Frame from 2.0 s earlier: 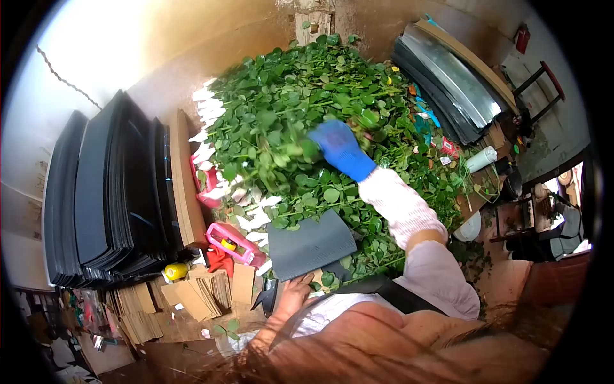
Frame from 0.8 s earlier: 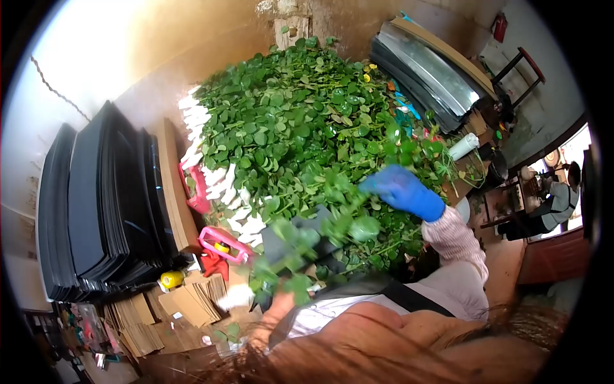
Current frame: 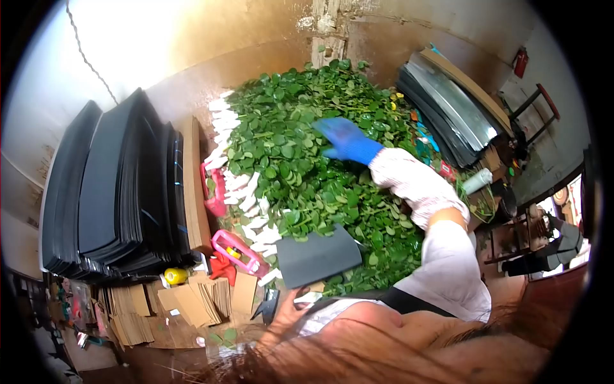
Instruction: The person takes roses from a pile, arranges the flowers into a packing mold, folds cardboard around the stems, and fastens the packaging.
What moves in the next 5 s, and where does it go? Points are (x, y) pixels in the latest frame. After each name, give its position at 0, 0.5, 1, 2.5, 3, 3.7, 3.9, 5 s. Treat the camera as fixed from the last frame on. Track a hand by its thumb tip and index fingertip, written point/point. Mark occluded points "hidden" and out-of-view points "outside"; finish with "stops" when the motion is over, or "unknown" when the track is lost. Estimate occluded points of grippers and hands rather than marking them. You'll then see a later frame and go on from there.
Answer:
long-stemmed leafy rose: hidden (299, 117) (324, 162) (345, 178) (369, 269) stops
long-stemmed leafy rose: hidden hidden hidden hidden (343, 220) (350, 219) (373, 270) (365, 268)
left hand: (311, 306)/(307, 286) (311, 296)/(310, 281) (316, 300)/(315, 290) (317, 299)/(317, 295) (313, 297)/(301, 282) (311, 289)/(306, 285) (311, 290)/(305, 278) (313, 289)/(306, 280)
right hand: (325, 152)/(314, 123) (293, 115)/(290, 112) (328, 166)/(321, 155) (401, 189)/(391, 178) (405, 255)/(395, 250) (398, 222)/(389, 208) (395, 256)/(382, 252) (367, 193)/(360, 184)

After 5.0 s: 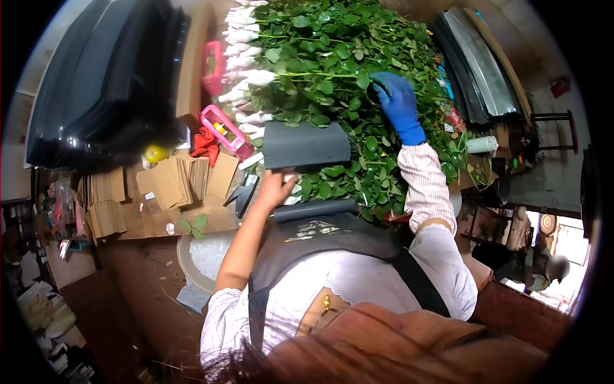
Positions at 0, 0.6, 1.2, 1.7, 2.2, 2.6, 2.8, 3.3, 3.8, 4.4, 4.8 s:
long-stemmed leafy rose: (336, 76) (348, 169) (346, 164) stops
left hand: (294, 180)/(289, 170) (295, 179)/(290, 170) (294, 180)/(291, 169) (251, 167)/(258, 168) (254, 164)/(257, 170) (251, 172)/(254, 180) (268, 183)/(261, 187) (260, 196)/(252, 202) (274, 197)/(272, 200) (293, 202)/(274, 170) (294, 204)/(278, 170)
right hand: (374, 88)/(370, 76) (385, 163)/(370, 151) (307, 175)/(313, 164) (310, 167)/(310, 148) (310, 169)/(313, 156) (305, 181)/(314, 168) (307, 188)/(314, 174) (309, 183)/(313, 173) (309, 193)/(311, 191) (296, 195)/(294, 191) (300, 190)/(303, 184)

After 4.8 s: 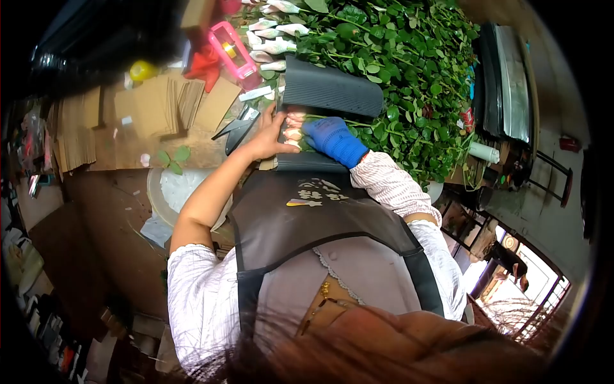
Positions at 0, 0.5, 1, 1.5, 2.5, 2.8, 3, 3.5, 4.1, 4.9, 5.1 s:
black corrugated wrapping sheet: (332, 91) (332, 91) (332, 91) (332, 91) (336, 88) (338, 148) (323, 138) (324, 140) (325, 113) (333, 121) (336, 119)
brown cardboard piece: (218, 104) (218, 104) (218, 104) (218, 104) (218, 104) (218, 104) (218, 104) (218, 104) (218, 104) (308, 128) (306, 126)
left hand: (295, 152)/(285, 110) (296, 139)/(288, 113) (299, 128)/(291, 118) (300, 120)/(291, 104) (299, 120)/(294, 107) (294, 115)/(289, 99) (271, 122)/(261, 118) (311, 149)/(329, 123) (320, 128)/(321, 102) (306, 136)/(314, 118) (279, 125)/(287, 113)
right hand: (307, 138)/(310, 133) (308, 130)/(315, 124) (311, 124)/(317, 118) (313, 127)/(313, 119) (387, 93)/(382, 83) (367, 138)/(358, 119) (334, 150)/(337, 119) (319, 178)/(310, 154) (220, 98)/(213, 90) (314, 135)/(320, 140) (310, 133)/(323, 141)

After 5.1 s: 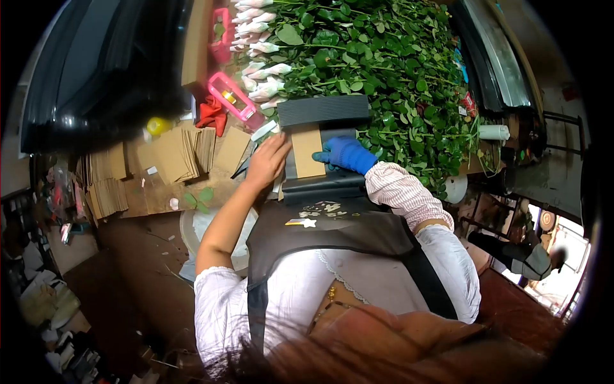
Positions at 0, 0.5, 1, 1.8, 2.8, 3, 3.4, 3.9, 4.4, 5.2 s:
black corrugated wrapping sheet: (326, 139) (326, 117) stops
brown cardboard piece: (308, 152) (332, 141) (332, 141) (332, 141) (332, 141) (332, 141) (332, 141) hidden hidden hidden
long-stemmed leafy rose: hidden hidden (377, 40) (374, 164) (367, 171) stops
long-stemmed leafy rose: hidden hidden hidden hidden (356, 48) (356, 48) (361, 43) (370, 82) (385, 117) (373, 93)
left hand: (285, 155)/(289, 143) (308, 164)/(308, 158) (306, 163)/(308, 158) (310, 175)/(311, 158) (309, 179)/(312, 151) (312, 175)/(313, 158) (313, 166)/(311, 158) (305, 168)/(307, 152) (304, 171)/(310, 151) (314, 164)/(311, 146)
right hand: (314, 157)/(329, 162) (359, 68)/(360, 60) (385, 48)/(384, 33) (380, 165)/(377, 156) (381, 161)/(370, 154) (379, 116)/(376, 109) (357, 43)/(349, 37) (382, 88)/(370, 74) (419, 120)/(416, 105) (394, 116)/(389, 103)

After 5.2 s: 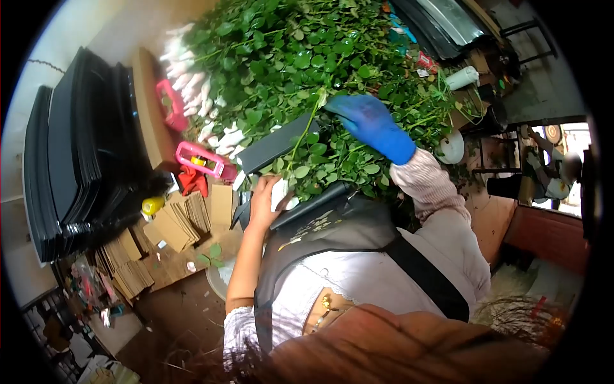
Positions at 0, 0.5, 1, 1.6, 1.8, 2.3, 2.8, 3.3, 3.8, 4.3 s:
long-stemmed leafy rose: (319, 104) (307, 146) (341, 145) (337, 152) (337, 152) (337, 152) (337, 152) (337, 152) (337, 152) hidden
long-stemmed leafy rose: hidden hidden hidden hidden (279, 33) (281, 27) (305, 21) (320, 115) (322, 150) (335, 137)
left hand: (290, 194)/(280, 180) (285, 185)/(279, 174) (287, 187)/(282, 171) (287, 184)/(281, 168) (287, 184)/(281, 168) (287, 184)/(281, 169) (287, 184)/(280, 169) (281, 179)/(278, 172) (281, 176)/(272, 172) (260, 183)/(260, 184)
right hand: (341, 119)/(331, 110) (311, 144)/(287, 151) (356, 145)/(346, 142) (273, 53)/(260, 49) (292, 30)/(281, 19) (286, 30)/(275, 17) (329, 14)/(321, 12) (381, 94)/(362, 86) (320, 156)/(307, 136) (289, 161)/(296, 155)

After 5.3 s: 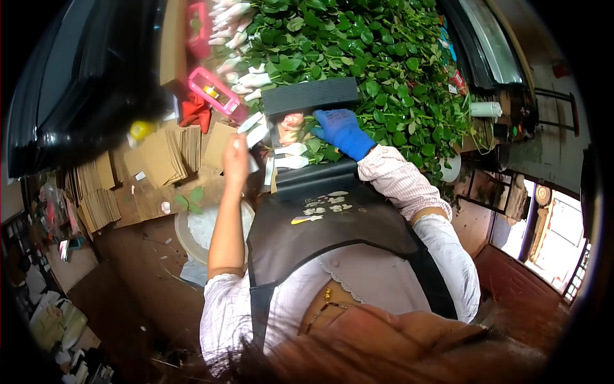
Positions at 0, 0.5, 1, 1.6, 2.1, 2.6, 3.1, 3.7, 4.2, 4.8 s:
left hand: (248, 136)/(248, 141) (278, 152)/(276, 160) (238, 149)/(240, 154) (269, 153)/(272, 159) (286, 163)/(255, 139) (298, 168)/(280, 131) (283, 150)/(273, 150) (299, 154)/(273, 129) (296, 153)/(284, 136) (293, 144)/(280, 137)
right hand: (313, 135)/(319, 117) (317, 146)/(319, 117) (320, 145)/(313, 113) (313, 155)/(315, 152) (310, 155)/(313, 153) (308, 155)/(307, 147) (309, 149)/(305, 147) (305, 155)/(304, 147) (307, 143)/(307, 135) (300, 133)/(302, 125)

